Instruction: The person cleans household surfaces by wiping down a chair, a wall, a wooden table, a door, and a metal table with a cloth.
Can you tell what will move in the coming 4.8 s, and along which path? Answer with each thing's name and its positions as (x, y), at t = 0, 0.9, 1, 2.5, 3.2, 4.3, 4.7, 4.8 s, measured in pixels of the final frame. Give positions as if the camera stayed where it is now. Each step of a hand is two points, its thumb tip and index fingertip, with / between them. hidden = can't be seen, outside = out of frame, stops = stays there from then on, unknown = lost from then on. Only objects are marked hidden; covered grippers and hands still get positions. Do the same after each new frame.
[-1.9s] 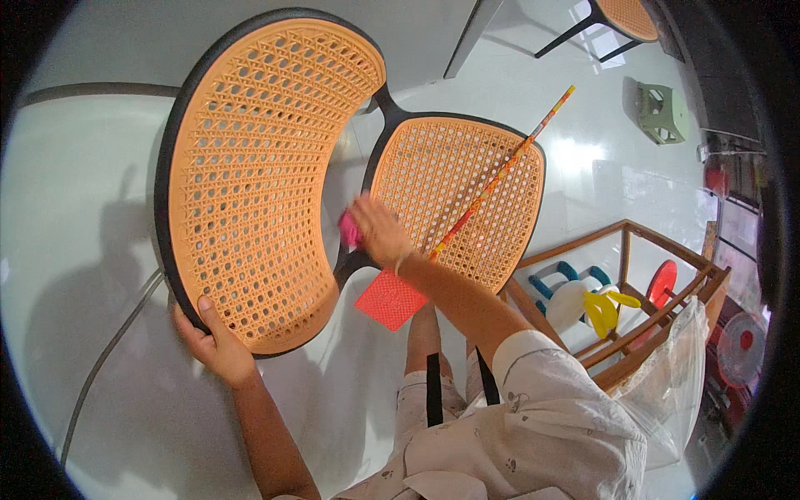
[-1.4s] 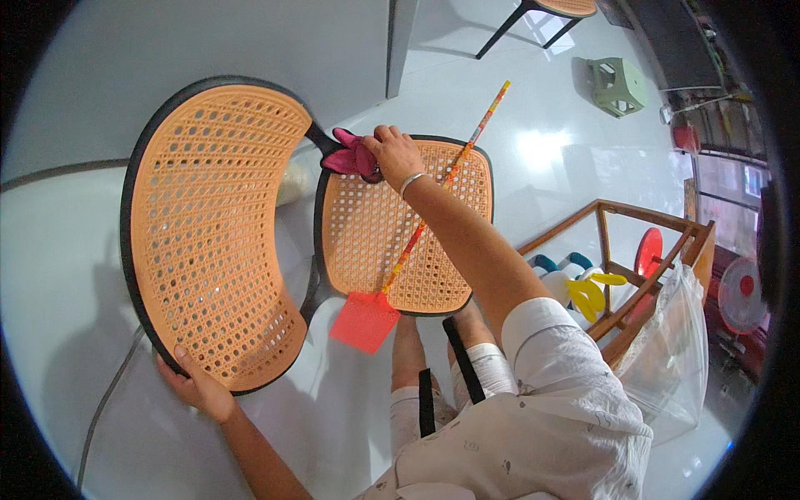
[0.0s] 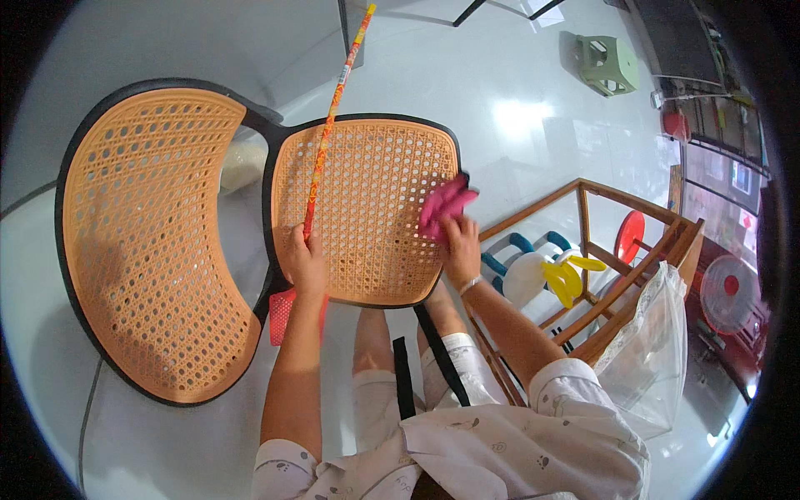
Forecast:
pink and gray cleaning cloth: (446, 205) (443, 225) (447, 222) (550, 172) (484, 184) (596, 183) (443, 297) (343, 391)
orange woven chair with black frame: (280, 212) (275, 216) (279, 211) (434, 101) (469, 97) stops
red fly swatter with orange handle: (316, 181) (297, 202) (301, 196) (445, 115) (559, 112) (610, 174) stops
left hand: (315, 231)/(306, 226) (299, 251)/(255, 231) (302, 249)/(260, 229) (421, 130)/(406, 95) (524, 97)/(522, 97) (359, 327)/(357, 318) (311, 395)/(305, 376) (276, 427)/(264, 408)
right hand: (443, 238)/(440, 216) (435, 245)/(450, 230) (437, 239)/(451, 225) (530, 184)/(543, 174) (460, 191)/(456, 173) (598, 168)/(599, 159) (503, 274)/(481, 232) (382, 385)/(351, 326)

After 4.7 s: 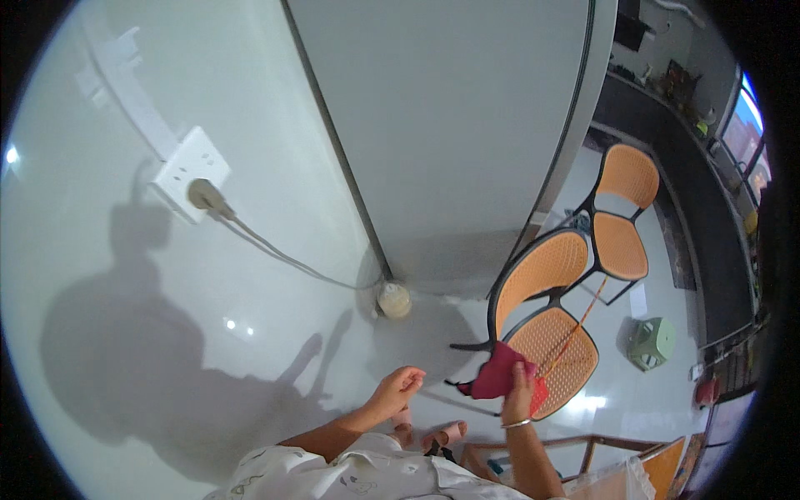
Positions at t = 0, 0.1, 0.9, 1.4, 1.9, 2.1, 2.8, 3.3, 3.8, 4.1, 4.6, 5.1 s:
pink and gray cleaning cloth: (498, 372) (464, 361) (286, 126) (174, 8) (254, 20) (274, 130) (296, 206) (49, 180) (19, 296) hidden hidden hidden
left hand: (422, 382)/(423, 377) (408, 374)/(408, 366) (203, 346)/(188, 331) (174, 323)/(166, 312) (168, 323)/(166, 313) (158, 314)/(156, 303) (183, 302)/(191, 289) (176, 342)/(164, 327) (117, 384)/(78, 361) (100, 436)/(65, 428) unknown
right hand: (523, 364)/(520, 357) (488, 349)/(485, 339) (279, 146)/(277, 128) (170, 36)/(164, 17) (243, 43)/(249, 19) (269, 148)/(268, 123) (300, 183)/(301, 180) (62, 204)/(45, 145) unknown

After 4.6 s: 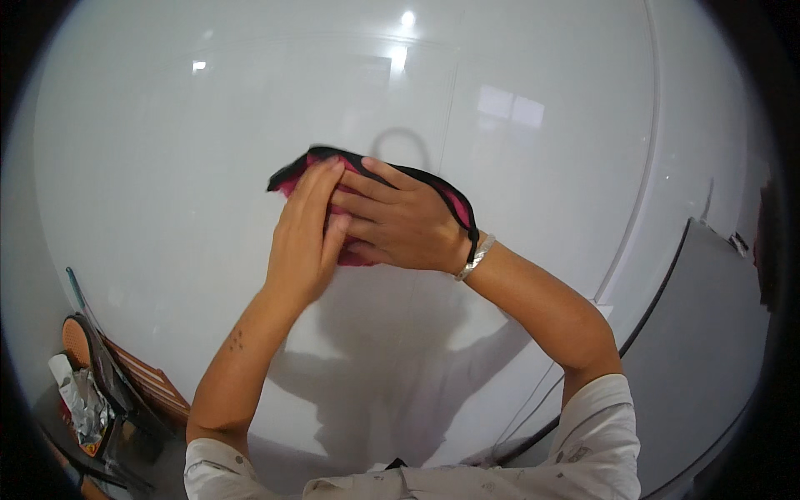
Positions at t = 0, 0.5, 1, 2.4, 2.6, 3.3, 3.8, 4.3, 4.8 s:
pink and gray cleaning cloth: (356, 200) (376, 212) (371, 256) (471, 157) (470, 177) (513, 203) (531, 252) (443, 351) (350, 360)
left hand: (345, 219)/(347, 172) (335, 196)/(342, 179) (296, 229)/(293, 222) (422, 72)/(407, 39) (460, 131)/(460, 80) (501, 223)/(510, 171) (530, 276)/(550, 235) (431, 360)/(434, 342) (356, 361)/(334, 346)
right hand: (356, 245)/(342, 220) (423, 212)/(409, 194) (401, 270)/(388, 236) (559, 127)/(566, 108) (490, 158)/(499, 132) (535, 194)/(560, 164) (558, 251)/(585, 228) (463, 352)/(471, 329) (374, 368)/(359, 354)

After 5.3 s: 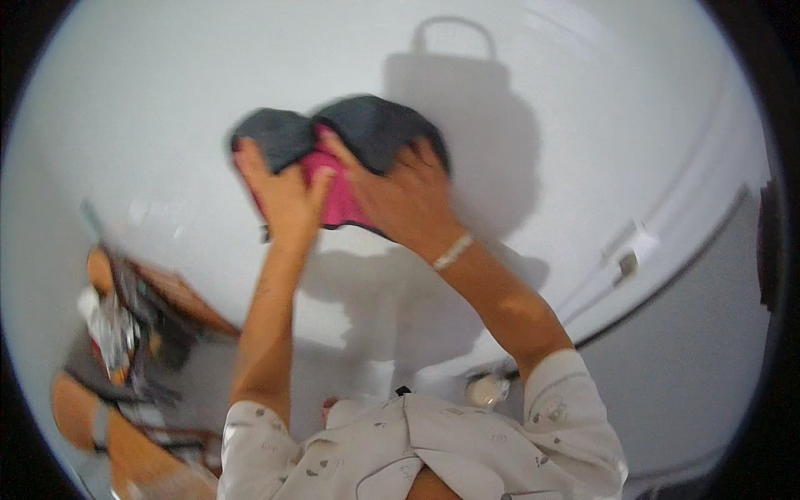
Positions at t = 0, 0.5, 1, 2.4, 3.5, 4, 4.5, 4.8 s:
pink and gray cleaning cloth: (335, 165) (434, 214) (533, 265) outside outside (121, 121) (124, 162) (109, 164)
left hand: (329, 172)/(296, 142) (439, 229)/(455, 195) (535, 270)/(572, 263) unknown
right hand: (360, 182)/(341, 147) (430, 240)/(452, 224) (531, 273)/(556, 272) unknown

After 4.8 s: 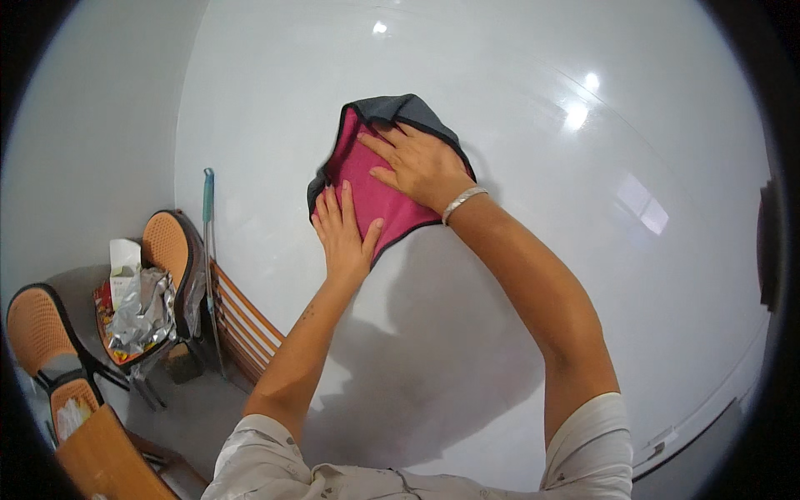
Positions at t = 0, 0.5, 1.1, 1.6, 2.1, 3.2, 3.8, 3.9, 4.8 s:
pink and gray cleaning cloth: (379, 179) (369, 299) (373, 354) (335, 246) (309, 253) (353, 79) (268, 98) (263, 108) (233, 234)
left hand: (383, 224)/(348, 188) (393, 324)/(357, 308) (398, 383)/(378, 361) (342, 273)/(316, 245) (324, 267)/(300, 244) (356, 124)/(341, 80) (271, 131)/(256, 100) (268, 146)/(254, 112) (239, 253)/(228, 235)
right hand: (378, 177)/(365, 145) (374, 291)/(361, 280) (378, 356)/(367, 350) (348, 240)/(332, 222) (313, 240)/(299, 226) (357, 57)/(358, 27) (264, 81)/(266, 60) (260, 93)/(260, 74) (242, 241)/(239, 230)

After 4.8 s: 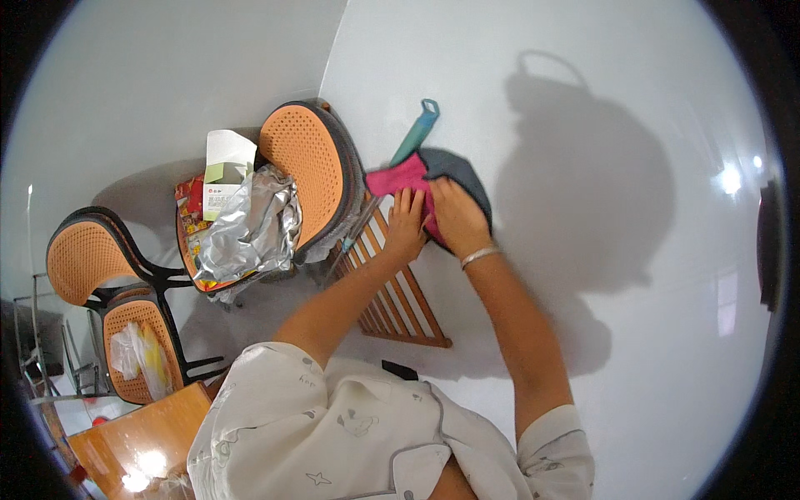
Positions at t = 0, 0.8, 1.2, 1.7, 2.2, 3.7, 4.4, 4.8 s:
pink and gray cleaning cloth: (428, 190) (391, 274) (399, 289) (345, 171) (340, 141) (327, 186) (315, 247) (296, 252)
left hand: (427, 217)/(420, 187) (388, 293)/(392, 279) (395, 306)/(395, 275) (351, 208)/(355, 183) (339, 144)/(343, 133) (343, 207)/(333, 204) (324, 269)/(315, 265) (284, 257)/(283, 253)
right hand: (441, 208)/(438, 187) (399, 299)/(396, 278) (407, 304)/(409, 275) (353, 223)/(361, 196) (344, 168)/(353, 144) (332, 186)/(331, 172) (315, 248)/(317, 246) (293, 235)/(293, 238)

